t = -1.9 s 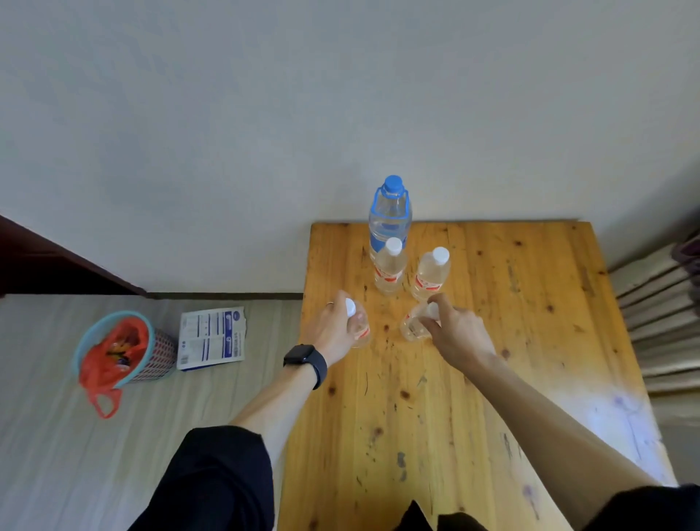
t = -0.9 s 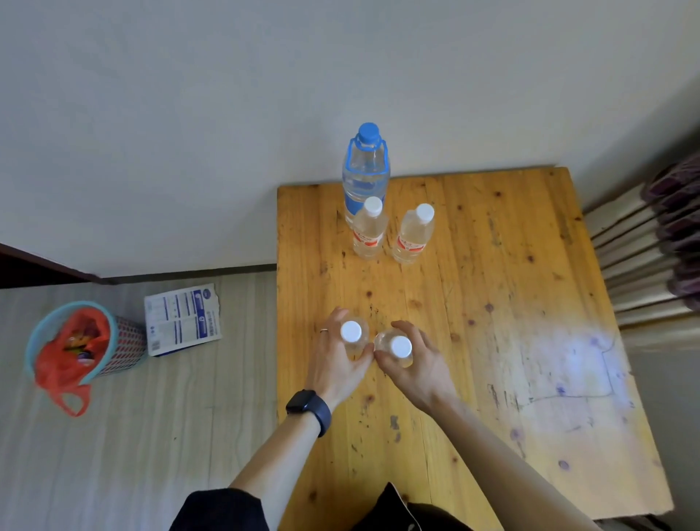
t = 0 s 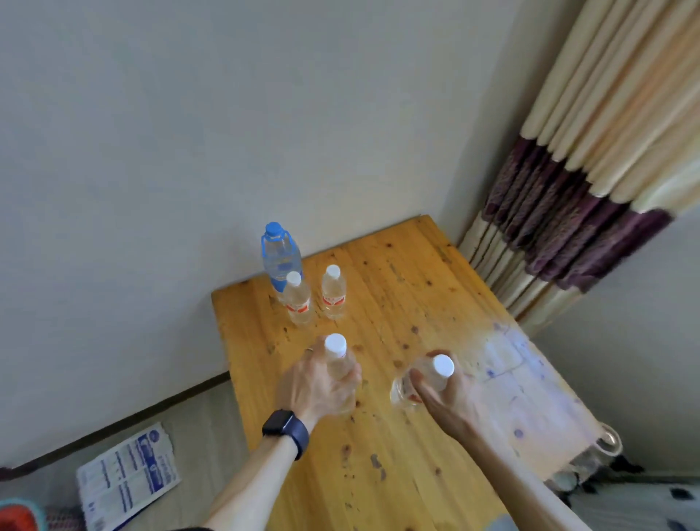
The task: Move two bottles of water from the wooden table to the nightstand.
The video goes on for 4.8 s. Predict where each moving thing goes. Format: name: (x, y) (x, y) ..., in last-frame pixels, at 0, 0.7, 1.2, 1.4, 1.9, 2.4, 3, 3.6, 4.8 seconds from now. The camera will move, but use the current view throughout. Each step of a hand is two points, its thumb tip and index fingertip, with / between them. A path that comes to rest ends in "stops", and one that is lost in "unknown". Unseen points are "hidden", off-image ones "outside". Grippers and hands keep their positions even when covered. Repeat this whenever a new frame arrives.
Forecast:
small water bottle with white cap and red label: (339, 372) outside hidden hidden hidden hidden hidden hidden hidden
left hand: (359, 360)/(334, 357) outside unknown

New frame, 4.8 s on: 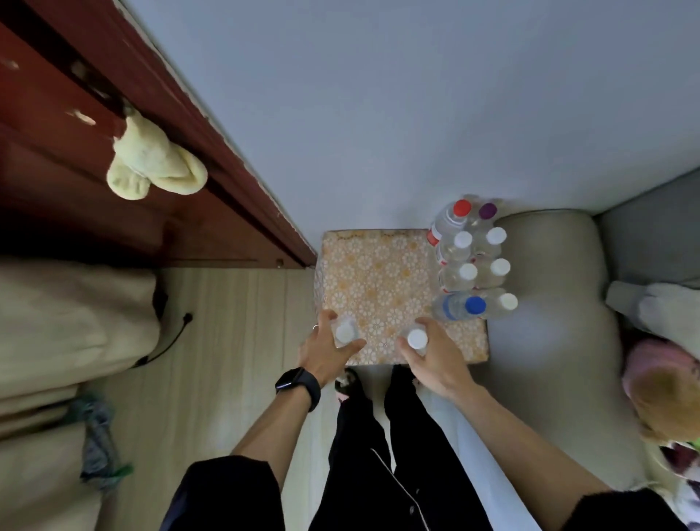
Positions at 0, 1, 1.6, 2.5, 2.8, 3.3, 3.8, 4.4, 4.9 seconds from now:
small water bottle with white cap and red label: (347, 331) (366, 290) (392, 219) (398, 221) (398, 221) (398, 221) hidden hidden hidden
small water bottle with white cap and red label: (413, 337) (413, 294) (416, 219) (424, 221) (424, 221) (424, 221) hidden hidden hidden
left hand: (365, 339)/(336, 316) (375, 299)/(368, 281) (400, 225)/(394, 205) (402, 252)/(390, 221) (412, 206)/(403, 169) (310, 123)/(279, 63) unknown
right hand: (397, 337)/(414, 323) (410, 292)/(424, 286) (420, 215)/(428, 194) (444, 245)/(436, 240) (517, 192)/(500, 185) (581, 28)/(554, 3) unknown

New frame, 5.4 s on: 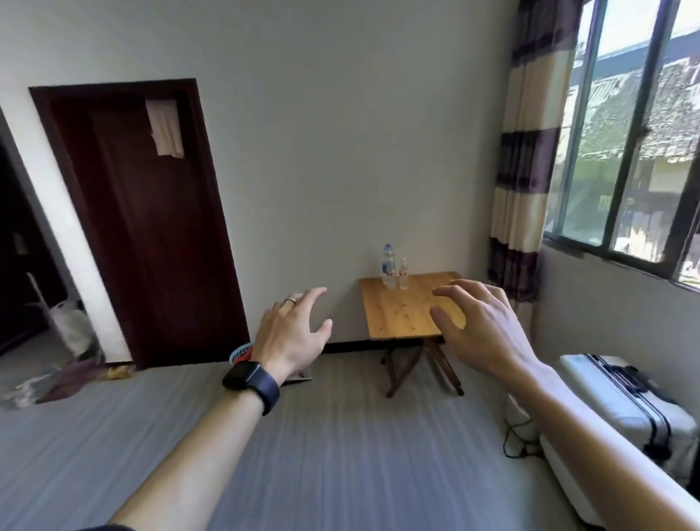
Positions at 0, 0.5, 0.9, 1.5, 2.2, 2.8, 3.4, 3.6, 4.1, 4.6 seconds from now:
small water bottle with white cap and red label: (390, 276) (390, 276) (390, 276) (390, 276) (390, 276) (394, 277) (385, 280) (381, 282) (380, 285) (381, 289)
small water bottle with white cap and red label: (404, 275) (404, 275) (404, 275) (404, 275) (404, 275) (404, 276) (396, 283) (389, 287) (387, 288) (388, 293)
left hand: (328, 320)/(322, 289) (337, 250)/(334, 242) (346, 248)/(343, 242) (341, 264)/(340, 264) (372, 261)/(371, 258) (390, 260)/(392, 257) (383, 261)/(386, 261) (379, 262)/(383, 263) (377, 267)/(384, 264) (380, 271)/(384, 269)
right hand: (434, 310)/(433, 292) (389, 248)/(394, 237) (390, 242)/(394, 236) (372, 257)/(376, 255) (386, 259)/(391, 261) (397, 260)/(406, 256) (391, 264)/(396, 265) (386, 267)/(390, 269) (379, 268)/(394, 269) (380, 272)/(391, 274)

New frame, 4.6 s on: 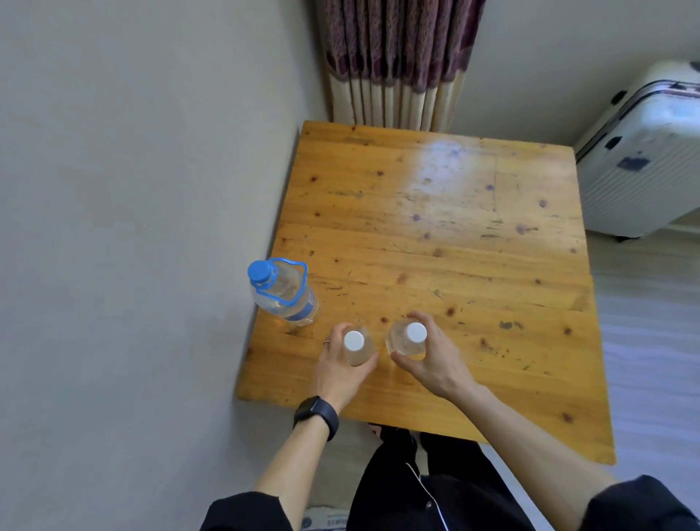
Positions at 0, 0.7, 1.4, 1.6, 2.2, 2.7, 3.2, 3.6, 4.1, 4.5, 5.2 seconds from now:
small water bottle with white cap and red label: (357, 344) outside hidden hidden hidden hidden hidden hidden hidden hidden outside
small water bottle with white cap and red label: (407, 338) outside hidden hidden hidden hidden hidden hidden hidden hidden outside
left hand: (380, 353)/(352, 326) outside unknown
right hand: (391, 354)/(408, 315) outside unknown

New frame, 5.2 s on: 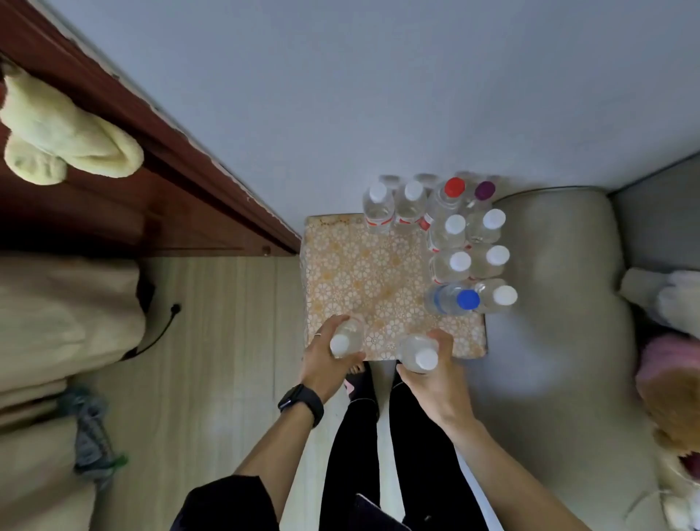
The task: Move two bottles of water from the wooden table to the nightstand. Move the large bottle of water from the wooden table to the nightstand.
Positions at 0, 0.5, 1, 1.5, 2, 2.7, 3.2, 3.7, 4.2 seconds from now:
small water bottle with white cap and red label: (347, 337) (350, 324) (351, 315) (377, 246) (382, 227) (391, 250) (391, 250) (391, 250) hidden
small water bottle with white cap and red label: (419, 354) (410, 353) (409, 339) (410, 247) (412, 230) (416, 240) (416, 240) hidden hidden
left hand: (367, 354)/(353, 320) (362, 328)/(354, 303) (363, 320)/(353, 306) (386, 252)/(379, 240) (393, 233)/(381, 222) (366, 274)/(361, 244) (272, 315)/(273, 269) (38, 527)/(0, 486) unknown
right hand: (400, 368)/(429, 335) (390, 369)/(408, 339) (403, 340)/(417, 330) (409, 249)/(419, 227) (411, 232)/(421, 213) (421, 271)/(423, 253) (375, 337)/(372, 305) (145, 407)/(139, 370) unknown

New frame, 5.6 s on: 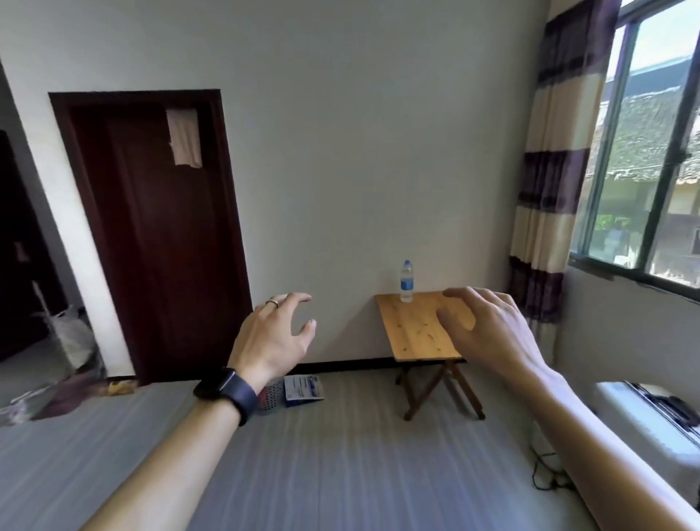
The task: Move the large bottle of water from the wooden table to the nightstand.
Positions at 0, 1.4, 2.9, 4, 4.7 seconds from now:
large water bottle with blue cap and handle: (407, 281) (407, 281) (406, 281) (412, 286) (405, 298)
left hand: (313, 319)/(309, 297) (363, 255)/(362, 251) (412, 265)/(407, 261) (412, 259)/(413, 261) (399, 264)/(404, 263)
right hand: (441, 307)/(444, 289) (399, 245)/(404, 242) (402, 277)/(414, 279) (400, 275)/(413, 278) (390, 283)/(395, 285)

